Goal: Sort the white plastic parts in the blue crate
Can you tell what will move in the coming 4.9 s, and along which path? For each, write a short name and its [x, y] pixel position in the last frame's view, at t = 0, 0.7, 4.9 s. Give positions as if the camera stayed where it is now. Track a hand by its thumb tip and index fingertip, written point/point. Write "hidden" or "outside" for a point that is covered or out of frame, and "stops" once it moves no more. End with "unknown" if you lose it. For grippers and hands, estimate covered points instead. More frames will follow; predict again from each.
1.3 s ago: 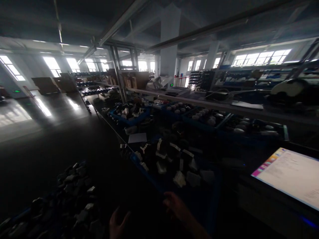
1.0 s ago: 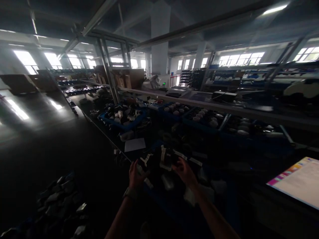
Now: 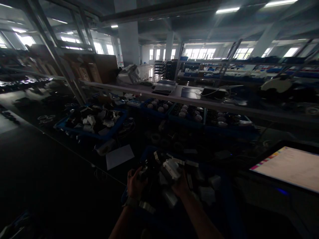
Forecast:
black plastic part with white edge: [143, 175] outside hidden
black and white plastic housing: [171, 171] [251, 224] hidden
left hand: [145, 178]/[141, 168] outside outside
right hand: [176, 166]/[168, 168] [218, 209]/[222, 226] outside

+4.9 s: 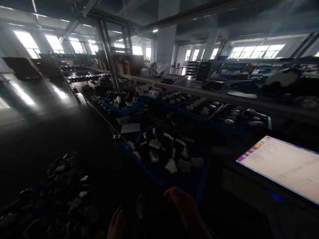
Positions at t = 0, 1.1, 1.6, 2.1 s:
white plastic part: [155, 144] [153, 132] hidden hidden
left hand: [124, 199]/[125, 197] [154, 148]/[152, 142] unknown
right hand: [170, 190]/[165, 197] [171, 139]/[174, 140] [172, 141]/[175, 141] unknown

